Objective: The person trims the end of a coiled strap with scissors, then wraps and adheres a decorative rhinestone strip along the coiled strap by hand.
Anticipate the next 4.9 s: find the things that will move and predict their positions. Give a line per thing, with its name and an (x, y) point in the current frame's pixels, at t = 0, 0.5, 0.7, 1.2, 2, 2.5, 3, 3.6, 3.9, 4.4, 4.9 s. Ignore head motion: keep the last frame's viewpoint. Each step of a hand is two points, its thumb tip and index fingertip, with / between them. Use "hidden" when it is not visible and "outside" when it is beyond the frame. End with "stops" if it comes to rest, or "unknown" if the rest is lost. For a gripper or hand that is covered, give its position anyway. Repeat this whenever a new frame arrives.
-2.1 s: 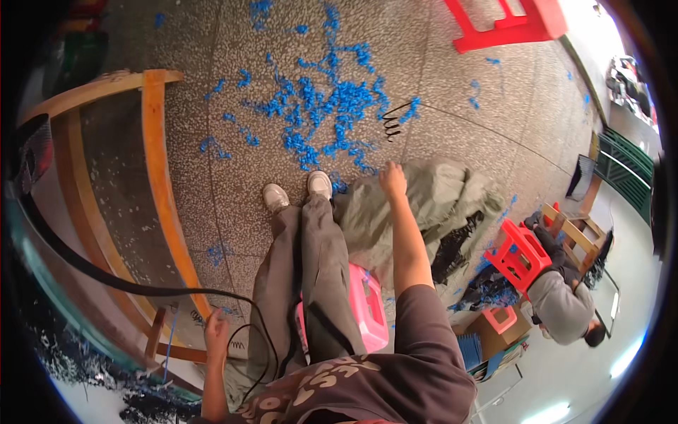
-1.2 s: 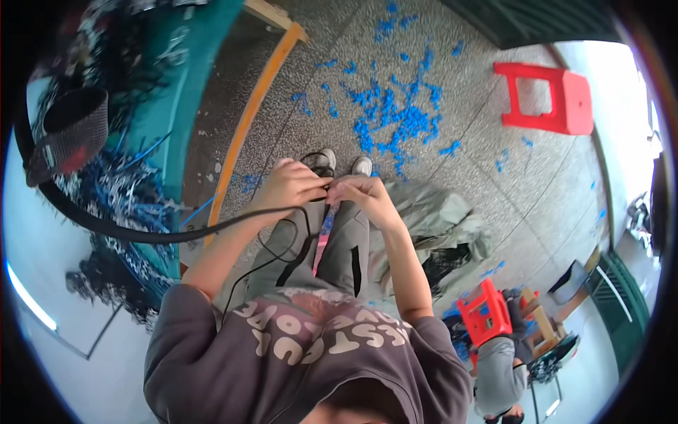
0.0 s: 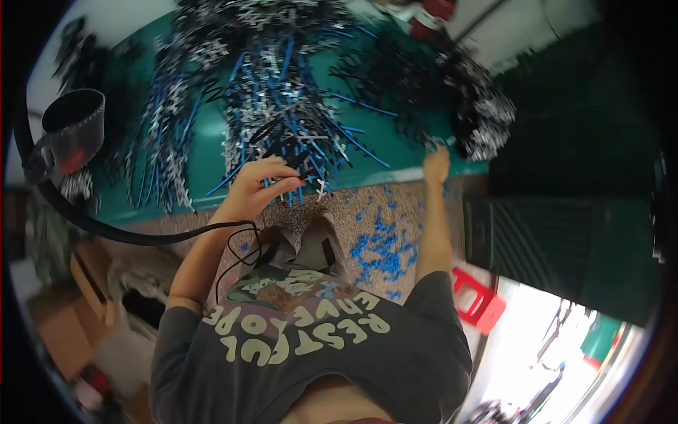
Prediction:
black coiled strap: (280, 146) (341, 130) (362, 140) (381, 146) (366, 128) (374, 108) (376, 107) (360, 118) (352, 117) (358, 121) (365, 122)
metal scissors: (432, 143) (429, 159) (420, 199) (414, 203) (397, 182) (398, 152) (398, 148) (401, 137) (397, 131) (394, 132) (419, 167)
left hand: (296, 183)/(296, 183) (344, 165)/(345, 164) (363, 170)/(363, 171) (381, 183)/(380, 180) (368, 167)/(366, 168) (370, 147)/(368, 152) (371, 146)/(370, 152) (351, 146)/(351, 149) (345, 140)/(346, 148) stops
right hand: (432, 152)/(435, 146) (429, 171)/(434, 170) (417, 190)/(412, 193) (401, 222)/(395, 221) (383, 207)/(378, 210) (386, 182)/(372, 193) (383, 183)/(374, 189) (391, 140)/(389, 161) (387, 137)/(391, 156) (381, 145)/(389, 164) (411, 176)/(404, 193)

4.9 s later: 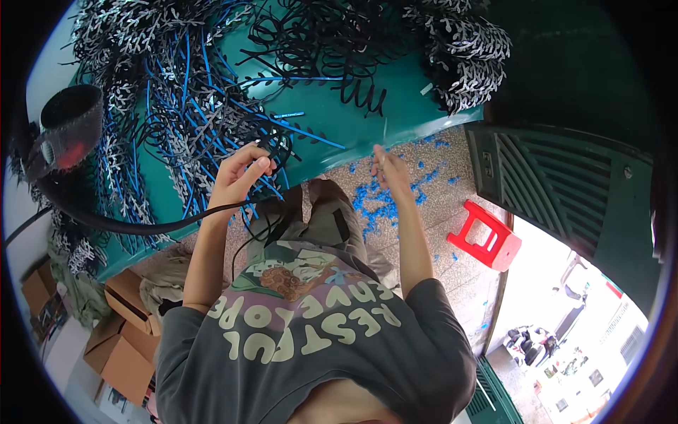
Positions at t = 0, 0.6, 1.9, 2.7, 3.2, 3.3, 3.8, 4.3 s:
black coiled strap: (272, 143) (272, 161) (149, 178) (150, 190) stops
metal scissors: (382, 146) (412, 96) (408, 105) stops
leaf-pattern rhinestone strip: hidden hidden (95, 170) (62, 227) (111, 214) (132, 208) (167, 188) (181, 177)
blue backing film: hidden hidden (99, 177) (60, 236) (108, 221) (119, 222) (152, 197) (163, 188)
left hand: (265, 162)/(271, 165) (261, 178)/(262, 174) (108, 192)/(101, 191) (48, 289)/(55, 289) (101, 258)/(104, 254) (102, 245)/(105, 243) (106, 225)/(111, 224) (97, 229)/(100, 225)
right hand: (380, 148)/(376, 168) (415, 107)/(418, 107) (168, 199)/(158, 187) (88, 133)/(87, 136) (142, 104)/(151, 89) (213, 98)/(219, 83) (390, 101)/(347, 85) (360, 46)/(331, 46)

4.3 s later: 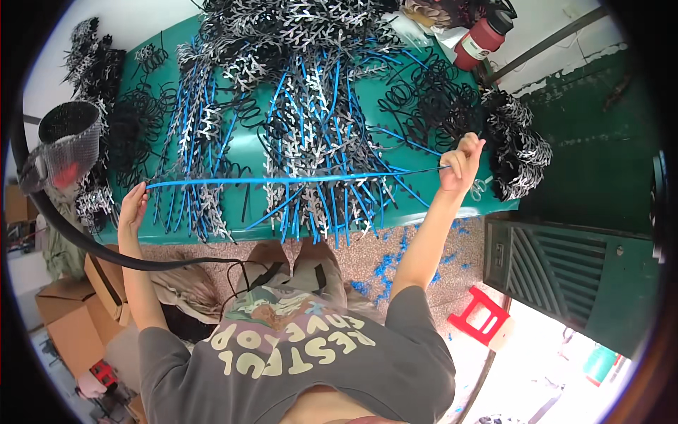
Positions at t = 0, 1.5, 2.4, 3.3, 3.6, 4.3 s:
leaf-pattern rhinestone strip: (307, 179) (231, 211) (266, 200) (301, 190) (326, 186) (371, 184)
blue backing film: (281, 180) (238, 210) (275, 199) (463, 183) (424, 167) (415, 186)
left hand: (140, 184)/(145, 182) (182, 228)/(189, 222) (207, 224)/(211, 218) (143, 189)/(151, 186) (262, 106)/(273, 119) (358, 196)/(353, 191)
right hand: (481, 141)/(472, 135) (184, 233)/(185, 229) (210, 224)/(213, 220) (547, 173)/(549, 174) (377, 185)/(375, 168) (442, 175)/(441, 172)

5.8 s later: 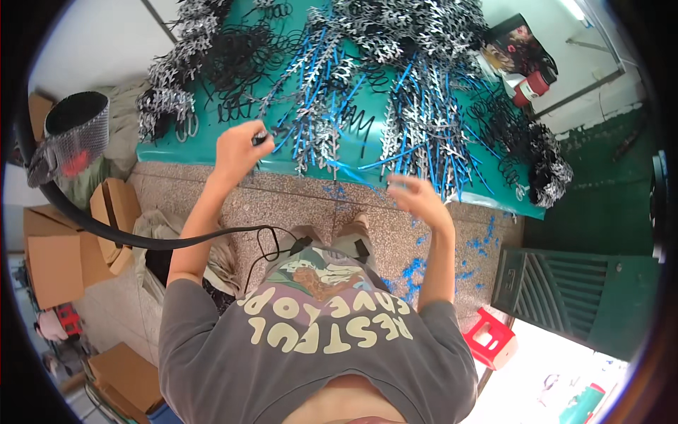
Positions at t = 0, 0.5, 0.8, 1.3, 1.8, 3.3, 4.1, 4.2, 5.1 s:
leaf-pattern rhinestone strip: (291, 143) (248, 162) (261, 164) (282, 185) (266, 187) (352, 208) (391, 208) (394, 213) (378, 226)
blue backing film: (355, 175) (350, 213) (391, 237) hidden hidden hidden hidden hidden hidden
left hand: (271, 142)/(263, 140) (212, 143)/(206, 139) (225, 150)/(221, 145) (257, 181)/(252, 176) (249, 206)/(241, 208) (367, 187)/(361, 184) (396, 191)/(385, 174) (402, 194)/(389, 174) (387, 209)/(405, 193)
right hand: (398, 182)/(394, 176) (500, 265)/(502, 269) (507, 281)/(508, 288) (298, 209)/(308, 176) (308, 200)/(310, 188) (441, 231)/(443, 212) (394, 220)/(405, 208) (398, 217)/(406, 208) (427, 274)/(430, 274)

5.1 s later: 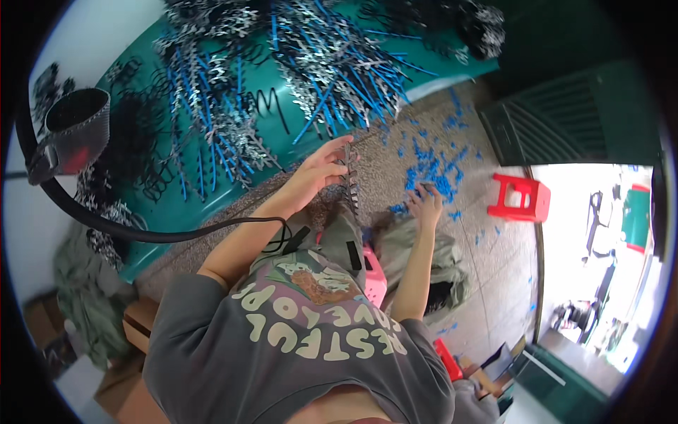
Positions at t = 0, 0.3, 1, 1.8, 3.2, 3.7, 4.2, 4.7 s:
black coiled strap: (262, 103) (262, 103) (262, 103) (262, 103) (298, 197) (301, 199) (300, 199) (287, 190)
leaf-pattern rhinestone strip: (351, 182) (383, 187) (381, 188) (424, 211) (276, 254) (274, 266) (280, 268) (286, 236)
left hand: (344, 170)/(352, 140) (373, 175)/(380, 147) (277, 117)/(272, 107) (253, 62)/(254, 75) (253, 253)/(277, 241) (248, 275)/(266, 253) (257, 273)/(268, 254) (261, 242)/(264, 234)
right hand: (427, 191)/(430, 189) (432, 194)/(434, 192) (433, 198)/(433, 195) (435, 213)/(433, 211) (292, 262)/(295, 252) (296, 272)/(297, 266) (303, 273)/(304, 268) (306, 253)/(309, 244)

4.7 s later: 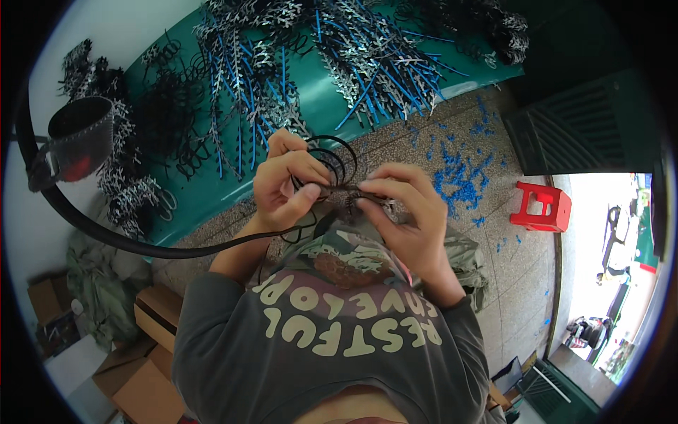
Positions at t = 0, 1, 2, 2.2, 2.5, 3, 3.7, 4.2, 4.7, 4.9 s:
black coiled strap: (331, 167) (415, 172) (408, 176) (418, 176) (418, 181) (425, 192) (416, 180) (420, 170) (437, 184) (435, 186)
leaf-pattern rhinestone strip: (344, 192) (441, 163) (433, 161) (441, 168) (446, 175) (455, 181) (427, 162) (446, 160) (462, 172) (461, 175)
left hand: (318, 198)/(321, 190) (411, 139)/(413, 146) (418, 153)/(407, 142) (414, 157)/(402, 145) (416, 163)/(397, 151) (430, 179)/(414, 164) (426, 148)/(423, 130) (434, 158)/(428, 148) (438, 187)/(423, 166) (435, 186)/(430, 173)
right hand: (362, 212)/(368, 198) (453, 172)/(482, 126) (445, 168)/(442, 155) (459, 178)/(469, 164) (469, 191)/(480, 177) (468, 184)/(478, 167) (429, 176)/(430, 167) (460, 164)/(463, 150) (472, 174)/(482, 157) (469, 172)/(477, 154)

